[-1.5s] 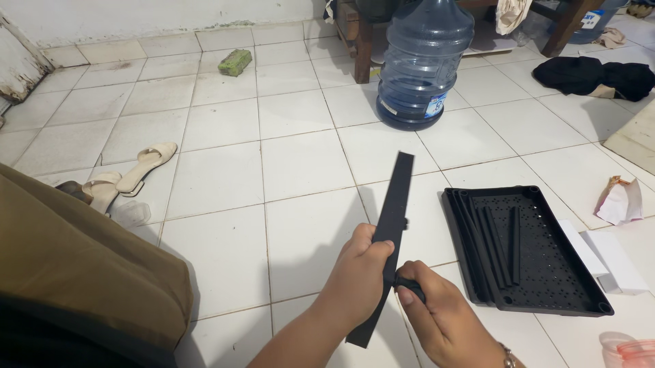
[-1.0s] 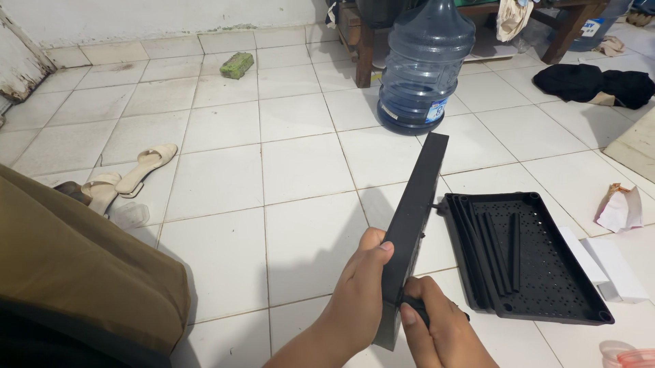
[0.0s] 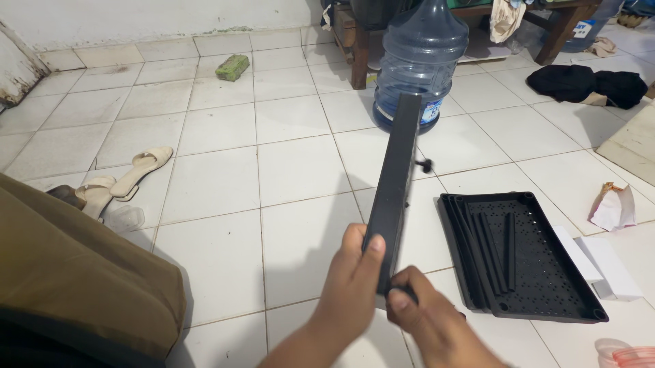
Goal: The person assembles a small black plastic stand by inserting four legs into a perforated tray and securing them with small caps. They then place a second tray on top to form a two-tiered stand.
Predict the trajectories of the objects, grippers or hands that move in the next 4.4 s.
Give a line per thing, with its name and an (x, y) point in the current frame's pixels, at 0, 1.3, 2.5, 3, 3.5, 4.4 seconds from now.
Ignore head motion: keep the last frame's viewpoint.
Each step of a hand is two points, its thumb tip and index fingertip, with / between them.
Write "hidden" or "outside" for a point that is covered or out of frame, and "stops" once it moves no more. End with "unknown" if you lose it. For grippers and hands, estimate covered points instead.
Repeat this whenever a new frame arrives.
black perforated tray with wheels: (393, 194) (331, 231) (384, 236) (369, 253) (381, 246) (391, 243)
black caster wheel: (403, 295) (338, 339) (335, 365) outside stops
black caster wheel: hidden (444, 341) (413, 265) (387, 298) (382, 308) (428, 257)
left hand: (378, 236)/(383, 244) (310, 214)/(303, 202) (373, 245)/(384, 235) (337, 224)/(365, 238) (340, 235)/(374, 253) (393, 267)/(382, 226)
right hand: (392, 292)/(386, 288) (452, 353)/(465, 350) (425, 266)/(405, 260) (388, 300)/(376, 292) (387, 307)/(372, 301) (425, 270)/(419, 250)

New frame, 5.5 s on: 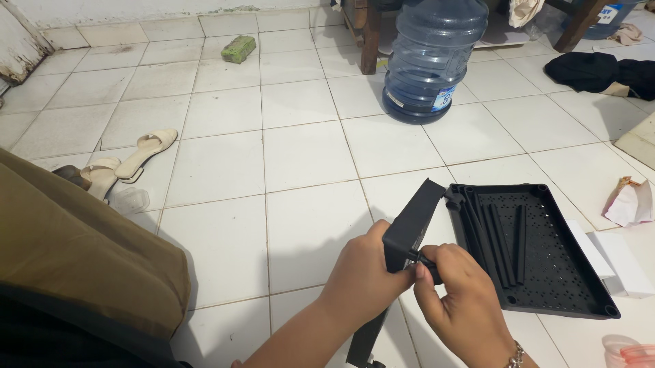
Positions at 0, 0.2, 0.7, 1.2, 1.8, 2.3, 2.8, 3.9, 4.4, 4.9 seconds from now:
black perforated tray with wheels: (403, 245) (405, 244) (413, 236) (427, 232) (379, 183) (422, 195) (379, 216) (391, 240) (395, 242) (396, 250)
black caster wheel: (376, 364) (372, 363) (363, 357) hidden hidden hidden (438, 181) (445, 192) stops
black caster wheel: (429, 266) (428, 267) (419, 267) (427, 283) (321, 200) (338, 216) (393, 246) hidden hidden hidden
black caster wheel: (460, 299) (460, 299) (460, 299) (460, 299) (460, 299) (460, 299) (460, 299) (416, 263) (411, 267) (413, 269)
left hand: (426, 274)/(392, 258) (425, 268)/(395, 251) (416, 271)/(393, 258) (422, 276)/(406, 253) (338, 196)/(330, 170) (339, 250)/(281, 147) (367, 218)/(359, 201) (368, 211)/(365, 240) (387, 222)/(389, 243) (389, 227)/(392, 247)
right hand: (415, 267)/(422, 259) (414, 266)/(421, 262) (406, 270)/(418, 263) (429, 257)/(420, 290) (448, 231)/(439, 247) (486, 231)/(499, 201) (473, 237)/(476, 237) (405, 274)/(400, 251) (419, 259)/(415, 256) (408, 273)/(417, 261)

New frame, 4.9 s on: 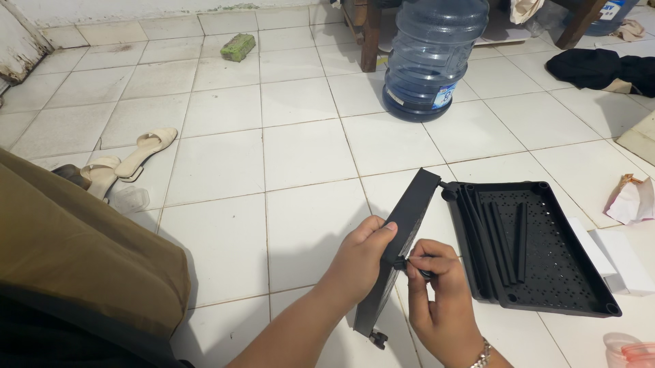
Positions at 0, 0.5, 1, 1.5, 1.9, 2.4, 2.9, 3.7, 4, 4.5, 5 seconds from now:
black perforated tray with wheels: (397, 248) (404, 249) (402, 250) (399, 254) (407, 221) (407, 216) (449, 263) (418, 246) (357, 249) (376, 276) (379, 270)
black caster wheel: (449, 192) (455, 192) (441, 182) (447, 190) (443, 184) (450, 177) (504, 220) (478, 210) hidden hidden hidden
black caster wheel: (414, 268) (431, 272) (430, 260) (419, 268) (424, 278) (428, 282) (462, 332) (458, 321) hidden hidden hidden
left hand: (390, 225)/(393, 246) (422, 256)/(408, 247) (417, 249)/(408, 233) (388, 227)/(394, 240) (400, 239)/(399, 246) (406, 244)/(408, 245) (435, 282)/(454, 267) (436, 277)/(436, 265) (448, 316)/(425, 282) (317, 264)/(301, 274) (313, 270)/(302, 272)
right hand: (409, 272)/(418, 260) (425, 278)/(438, 279) (450, 252)/(429, 246) (412, 272)/(421, 266) (418, 280)/(420, 269) (422, 281)/(416, 273) (557, 304)/(453, 245) (511, 259)/(457, 250) (421, 250)/(424, 257) (446, 275)/(452, 286) (444, 269)/(446, 276)

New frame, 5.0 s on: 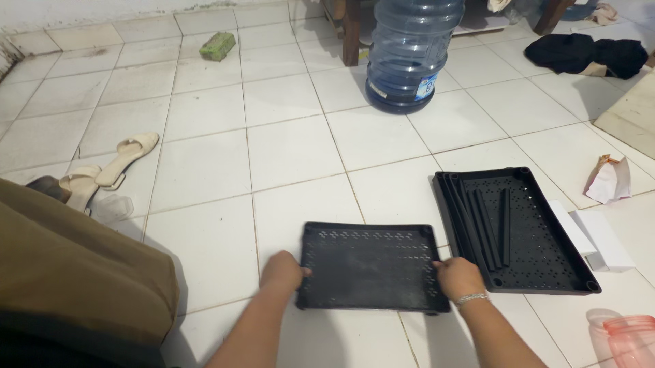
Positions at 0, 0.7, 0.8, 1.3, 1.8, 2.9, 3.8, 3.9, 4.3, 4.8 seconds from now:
black perforated tray with wheels: (370, 268) (370, 278) (367, 310) (369, 285) (374, 288) (370, 280) stops
black perforated tray: (522, 230) (522, 230) (522, 230) (522, 230) (522, 230) (530, 234) (506, 179) (457, 170) (374, 178) (368, 165)
left hand: (304, 273)/(293, 275) (302, 291)/(292, 289) (293, 319)/(281, 309) (297, 297)/(289, 300) (307, 254)/(303, 259) (309, 264)/(301, 273) (302, 275)/(299, 278) (302, 275)/(300, 278) (303, 277)/(300, 276) (303, 276)/(296, 271)
right hand: (434, 263)/(437, 270) (430, 281)/(443, 294) (432, 304)/(448, 315) (435, 288)/(450, 304) (440, 272)/(450, 282) (537, 265)/(553, 293) (519, 246)/(505, 260) (483, 235)/(475, 247) (423, 217)/(416, 227) (442, 216)/(438, 217)

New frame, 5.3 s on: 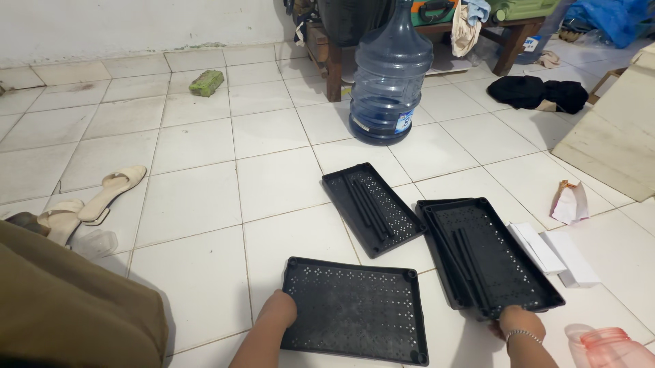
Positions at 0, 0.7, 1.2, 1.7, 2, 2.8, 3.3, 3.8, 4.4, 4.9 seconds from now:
black perforated tray with wheels: (353, 310) (354, 311) (355, 309) (355, 312) (354, 312) (364, 303) (380, 304) (397, 302) (391, 289) (409, 282)
black perforated tray: (491, 256) (433, 211) (381, 197) (377, 203) stops
black perforated tray: (450, 281) (450, 281) (450, 281) (470, 243) (471, 239) (468, 249) stops
black plastic rod: hidden hidden hidden hidden hidden (493, 261) (462, 268) (404, 296) (394, 290) (390, 297)
left hand: (285, 309)/(280, 300) (282, 306)/(282, 295) (283, 304)/(281, 295) (287, 301)/(281, 296) (290, 298)/(281, 295) (304, 284)/(296, 279) (322, 305)/(312, 319) (340, 318)/(334, 321) (328, 307)/(326, 307) (351, 314)/(344, 312)
right hand: (516, 304)/(500, 320) (456, 262)/(453, 269) (419, 244)/(420, 245) (466, 284)/(478, 282) (469, 286)/(487, 275) (479, 277)/(490, 277) (410, 255)/(400, 261) (394, 275)/(391, 288) (385, 272)/(395, 295) (383, 272)/(392, 301)

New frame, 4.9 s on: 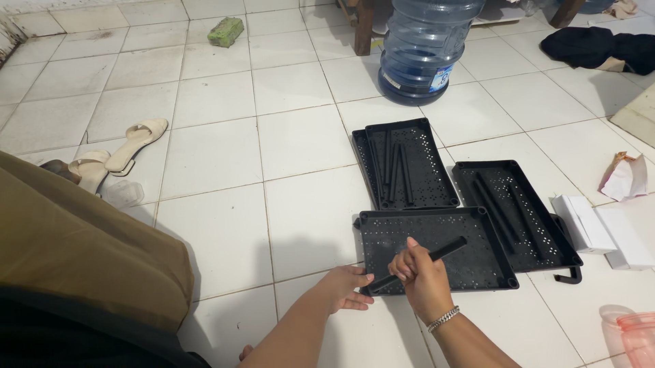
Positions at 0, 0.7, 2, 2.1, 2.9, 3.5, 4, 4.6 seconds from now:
black perforated tray with wheels: (435, 250) (434, 250) (434, 249) (437, 251) (426, 246) (404, 242) (402, 242) (387, 245)
black plastic rod: (418, 265) (413, 262) (384, 272) (386, 272) (381, 274) (342, 260) (337, 259) (316, 252)
black plastic rod: (524, 218) (524, 218) (524, 218) (524, 218) (524, 218) (524, 218) (529, 244) (555, 246)
left hand: (372, 277)/(364, 275) (371, 277)/(362, 274) (373, 274)/(372, 277) (372, 275)/(371, 277) (366, 276)/(370, 276) (337, 262)/(343, 265) (334, 263)/(337, 262) (304, 241)/(308, 252)
right hand: (411, 239)/(419, 269) (402, 242)/(412, 267) (368, 256)/(374, 277) (370, 253)/(374, 279) (367, 259)/(370, 283) (499, 223)/(486, 222) (512, 279)/(521, 284) (525, 253)/(521, 252)

